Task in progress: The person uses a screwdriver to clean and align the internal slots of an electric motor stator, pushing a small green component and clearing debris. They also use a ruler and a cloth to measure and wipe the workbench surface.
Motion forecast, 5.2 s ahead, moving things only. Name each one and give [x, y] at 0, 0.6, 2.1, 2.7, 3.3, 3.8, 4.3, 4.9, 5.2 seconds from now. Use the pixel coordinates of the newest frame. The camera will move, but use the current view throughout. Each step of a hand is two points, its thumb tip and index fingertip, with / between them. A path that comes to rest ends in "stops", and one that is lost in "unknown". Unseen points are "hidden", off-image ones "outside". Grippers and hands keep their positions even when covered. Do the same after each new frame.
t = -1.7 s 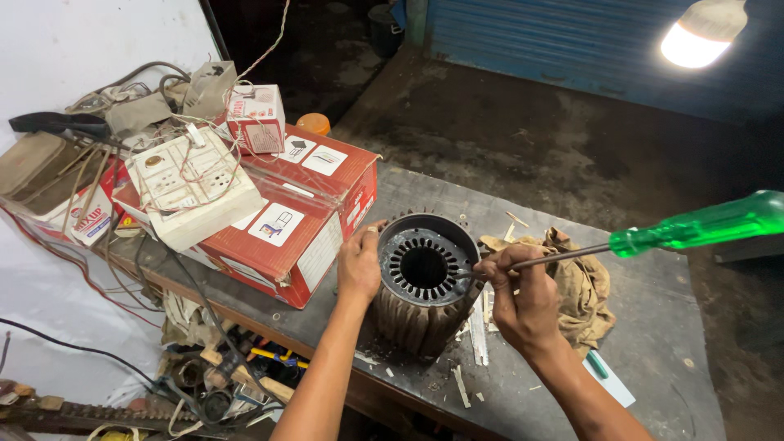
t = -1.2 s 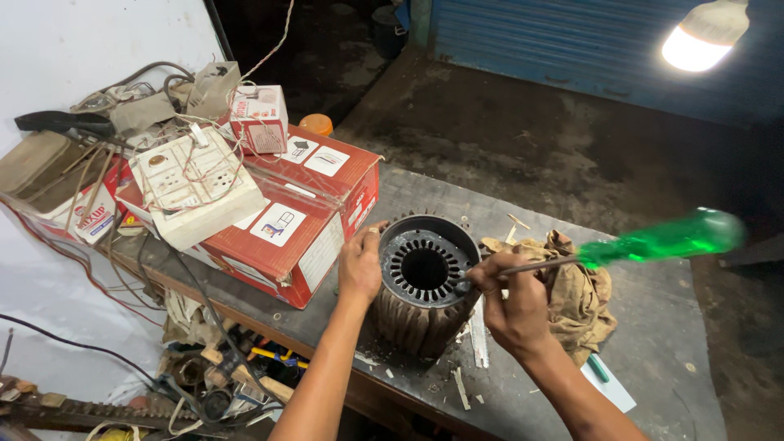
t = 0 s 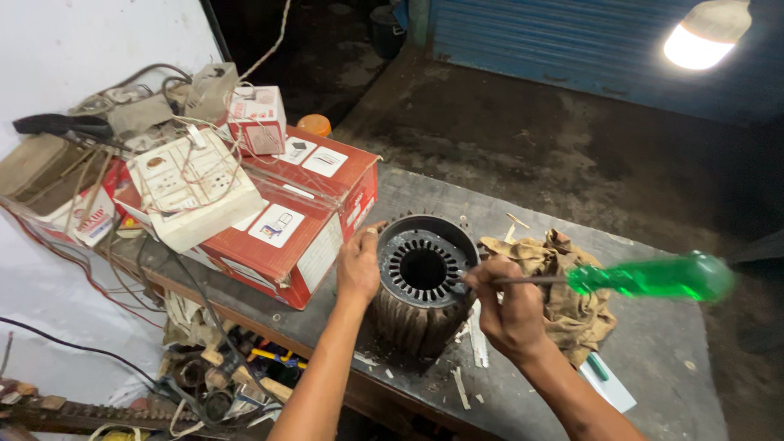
long screwdriver with green handle: [568, 279] [594, 304] [598, 314] [562, 362] [573, 309] [581, 336] [568, 333] [593, 274] [586, 280]
left hand: [371, 230]/[383, 225] [373, 230]/[383, 226] [400, 239]/[396, 204] [383, 243]/[388, 210] stops
right hand: [476, 277]/[486, 273] [476, 284]/[494, 282] [772, 393]/[636, 335] outside [766, 317]/[677, 351] outside/[695, 396] [742, 390]/[665, 405] outside/[710, 277] [770, 250]/[697, 297]

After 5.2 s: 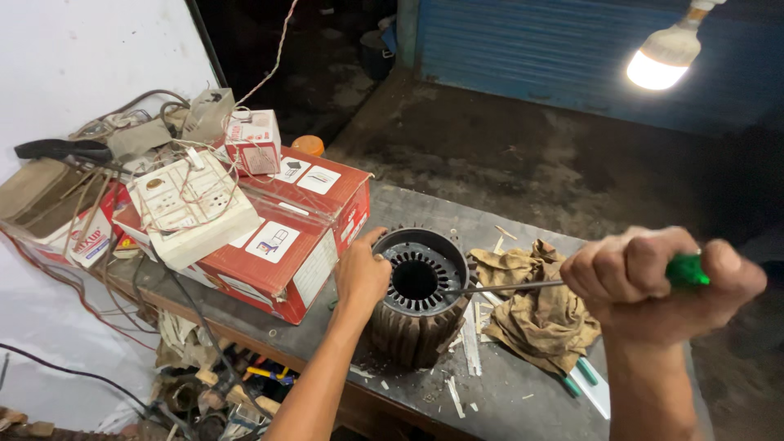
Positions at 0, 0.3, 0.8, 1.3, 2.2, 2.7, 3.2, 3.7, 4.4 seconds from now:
long screwdriver with green handle: [566, 282] [589, 272] [564, 301] [462, 238] [413, 224] [443, 170] [510, 164] [528, 172] [557, 168]
left hand: [378, 258]/[380, 229] [379, 257]/[381, 227] [376, 257]/[379, 226] [379, 252]/[381, 224] [346, 216]/[356, 220] [375, 215]/[369, 192] [376, 246]/[378, 228] stops
right hand: [725, 247]/[667, 293] [783, 229]/[705, 278] [738, 292]/[660, 324] [483, 163]/[475, 207] [517, 214]/[487, 222] [442, 252]/[440, 243] [450, 250]/[465, 228] [454, 254]/[465, 235] [481, 231]/[497, 213]

